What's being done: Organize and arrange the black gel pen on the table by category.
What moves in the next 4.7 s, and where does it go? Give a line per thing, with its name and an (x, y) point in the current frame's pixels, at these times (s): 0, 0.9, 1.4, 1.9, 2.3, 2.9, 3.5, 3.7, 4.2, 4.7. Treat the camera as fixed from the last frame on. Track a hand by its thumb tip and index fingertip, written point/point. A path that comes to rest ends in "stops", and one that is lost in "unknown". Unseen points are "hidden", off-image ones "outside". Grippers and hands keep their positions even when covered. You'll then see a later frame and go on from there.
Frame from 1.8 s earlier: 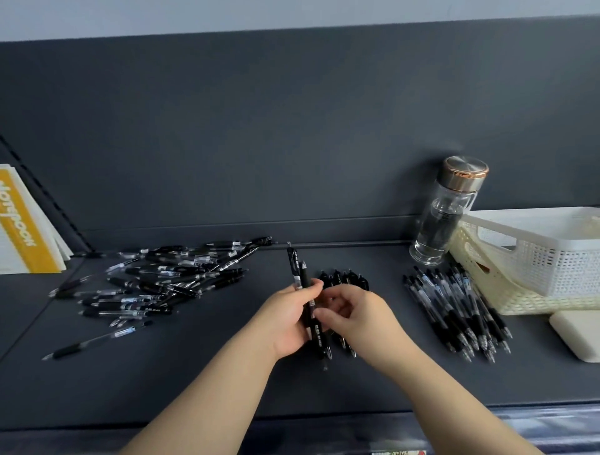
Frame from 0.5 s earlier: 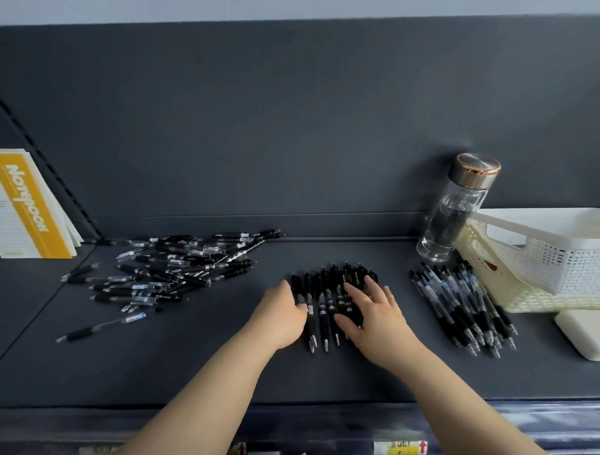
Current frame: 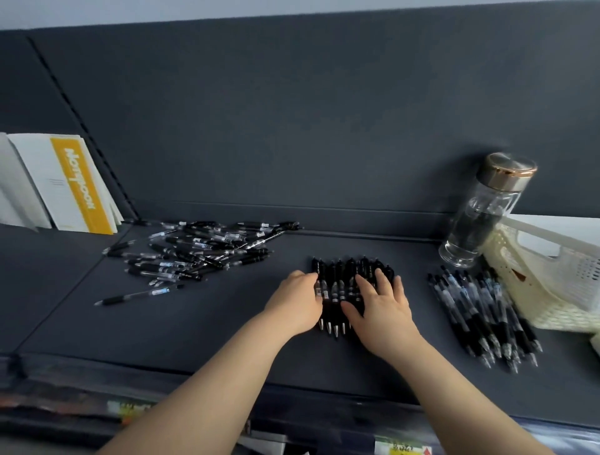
pair of black gel pens: (321, 296) (307, 292) (307, 292) (307, 292) hidden hidden hidden hidden hidden hidden
bunch of clear-barrel gel pens: (161, 270) (152, 268) (158, 263) (128, 188) (201, 216) (302, 274) (341, 281) (352, 282) (386, 291) (493, 293)
pair of black gel pens: hidden hidden hidden hidden hidden hidden hidden hidden (360, 280) (401, 297)
left hand: (319, 292)/(315, 269) (167, 280)/(182, 240) (176, 268)/(185, 252) (161, 185)/(151, 188) (222, 194)/(210, 201) (315, 258)/(317, 262) (345, 267)/(359, 270) (336, 258)/(372, 270) (375, 275)/(386, 269) (412, 282)/(422, 284)
right hand: (343, 296)/(359, 268) (202, 275)/(206, 263) (209, 275)/(215, 263) (212, 266)/(211, 251) (233, 270)/(226, 247) (301, 288)/(309, 282) (334, 293)/(341, 291) (347, 293)/(356, 288) (369, 303)/(378, 299) (471, 293)/(487, 300)

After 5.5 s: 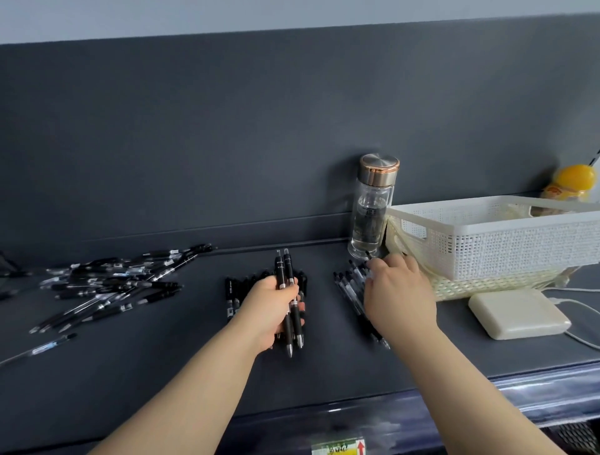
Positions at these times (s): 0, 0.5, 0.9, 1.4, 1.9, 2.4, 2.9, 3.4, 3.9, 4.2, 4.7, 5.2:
pair of black gel pens: (290, 302) (247, 312) (249, 314) hidden hidden hidden hidden hidden hidden hidden hidden hidden
black gel pen with silver tip: hidden hidden hidden hidden (128, 309) (136, 317) (141, 307) (129, 309) (146, 285) (171, 302) (268, 295) (290, 308)
bunch of mixed gel pens: hidden hidden hidden (119, 281) (119, 281) (130, 281) (128, 278) (127, 274) (138, 261) (184, 296) (226, 300) (231, 297)
left hand: (296, 286)/(301, 282) (255, 288)/(250, 298) (247, 304)/(252, 285) (116, 312)/(132, 297) (26, 346)/(28, 343) (105, 290)/(123, 275) (102, 267)/(109, 259) (94, 279)/(85, 275) (111, 259)/(99, 264) (166, 276)/(167, 287) (223, 280)/(222, 288) (229, 273)/(234, 277)
right hand: (377, 287)/(374, 276) (294, 300)/(285, 294) (271, 306)/(266, 294) (172, 304)/(169, 294) (125, 314)/(120, 301) (144, 318)/(135, 309) (146, 313)/(134, 304) (133, 312)/(122, 311) (146, 292)/(149, 256) (152, 304)/(155, 280) (257, 292)/(261, 281) (293, 297)/(284, 301)

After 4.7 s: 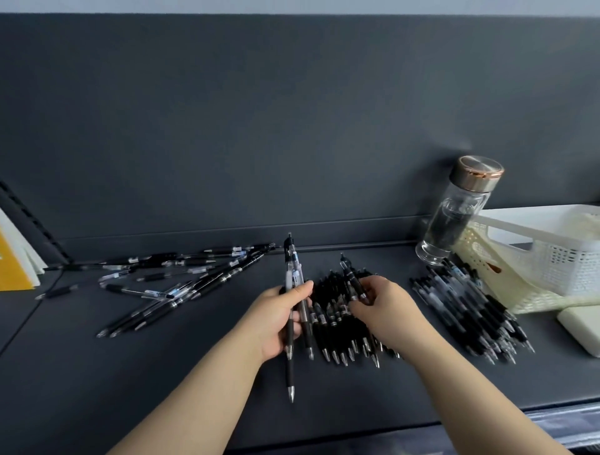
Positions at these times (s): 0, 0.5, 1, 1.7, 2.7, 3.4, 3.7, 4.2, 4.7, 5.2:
black gel pen with silver tip: (361, 302) (381, 316) hidden hidden hidden hidden hidden hidden hidden hidden
bunch of mixed gel pens: (295, 302) (299, 299) (312, 302) (293, 323) (329, 304) (363, 296) (380, 301) (412, 308) (481, 293) (447, 308)
black gel pen with silver tip: hidden hidden hidden hidden (324, 336) (356, 329) (327, 310) (363, 316) hidden hidden
clear gel pen with black grip: hidden hidden hidden hidden hidden hidden hidden (422, 310) (438, 318) (439, 314)
left hand: (316, 285)/(313, 293) (322, 277)/(322, 281) (334, 288)/(341, 288) (313, 308)/(314, 316) (328, 271)/(346, 281) (353, 267)/(375, 274) (330, 272)/(330, 267) (373, 274)/(366, 258) (433, 292)/(435, 301) (437, 305)/(419, 283)
right hand: (350, 299)/(350, 286) (383, 304)/(373, 308) (326, 280)/(318, 295) (351, 269)/(345, 281) (333, 284)/(329, 291) (354, 295)/(364, 297) (378, 284)/(386, 307) (407, 288)/(404, 300) (482, 273)/(508, 295) (481, 289)/(465, 276)

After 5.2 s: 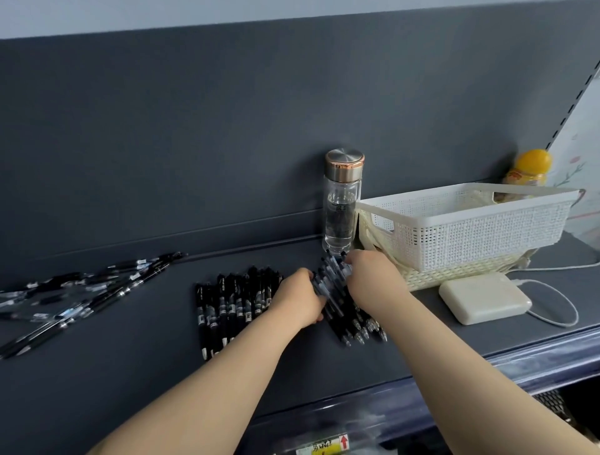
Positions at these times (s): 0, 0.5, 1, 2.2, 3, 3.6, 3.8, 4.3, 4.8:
few black gel pens: hidden (99, 296) (99, 296) (118, 310) (183, 335) hidden hidden hidden hidden
small bunch of clear-barrel gel pens: hidden (35, 331) (10, 328) outside (122, 327) (97, 330) (107, 328) (154, 309) (217, 305)
black gel pen with silver band: hidden hidden hidden hidden hidden hidden (143, 308) (160, 300) (190, 293)
left hand: (323, 294)/(313, 274) (243, 284)/(247, 266) (18, 334)/(36, 298) (46, 321)/(38, 326) (172, 314)/(177, 308) (166, 298)/(176, 296) (170, 299)/(187, 295) (184, 289)/(205, 280) (210, 288)/(220, 285)
right hand: (357, 273)/(348, 263) (259, 293)/(255, 279) (123, 330)/(123, 308) (141, 306)/(135, 300) (222, 345)/(192, 341) (161, 330)/(160, 311) (172, 328)/(163, 322) (193, 312)/(172, 311) (236, 304)/(249, 316)

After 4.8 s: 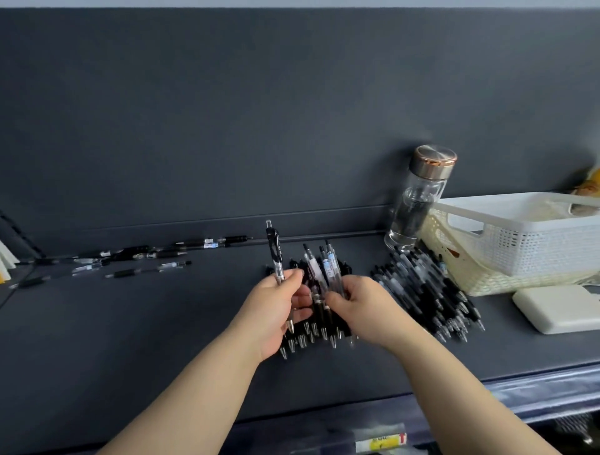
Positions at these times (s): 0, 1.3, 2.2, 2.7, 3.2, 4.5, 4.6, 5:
small bunch of clear-barrel gel pens: (333, 289) (436, 285) hidden hidden hidden hidden hidden hidden
black gel pen with silver band: (279, 275) (334, 301) hidden hidden hidden hidden hidden hidden
handful of mixed gel pens: (131, 256) (131, 256) (131, 256) (152, 259) (158, 274) (135, 301) (146, 310) (158, 322)
left hand: (299, 272)/(308, 270) (345, 286)/(335, 270) (128, 287)/(116, 256) (114, 268)/(118, 246) (120, 278)/(133, 262) (102, 286)/(110, 286) (118, 294)/(130, 288) (104, 355)/(139, 290)
right hand: (324, 291)/(334, 303) (426, 270)/(431, 268) (228, 278)/(230, 264) (200, 254)/(199, 239) (203, 252)/(205, 248) (111, 330)/(113, 297) (120, 335)/(127, 295) (176, 331)/(173, 301)

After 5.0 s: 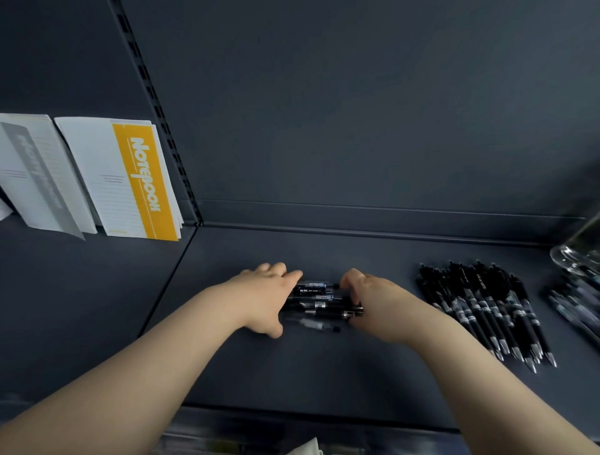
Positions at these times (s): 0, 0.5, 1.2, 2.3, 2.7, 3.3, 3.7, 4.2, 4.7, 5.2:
handful of mixed gel pens: (309, 302) (319, 295) (444, 300) (536, 315) (584, 316) (546, 303) (561, 297) (477, 276) (482, 290) (496, 309)
black retractable gel pen: (342, 311) (387, 293) (495, 321) hidden hidden hidden hidden hidden hidden hidden
pair of clear-barrel gel pens: hidden hidden hidden (566, 303) outside outside hidden hidden hidden hidden
black gel pen with silver band: hidden hidden hidden (530, 272) (580, 273) (539, 270) (557, 262) (480, 250) (492, 266) outside
left hand: (281, 327)/(302, 269) (309, 306)/(301, 297) (469, 300)/(471, 299) (561, 323)/(568, 316) outside (576, 304)/(571, 297) (585, 298)/outside (506, 275)/(510, 270) (492, 270)/(510, 277) (517, 285)/(525, 302)
right hand: (348, 318)/(340, 286) (379, 301)/(387, 313) (521, 326)/(465, 294) (549, 296)/(558, 311) outside outside outside (555, 305)/(561, 316) (517, 280)/(510, 279) outside

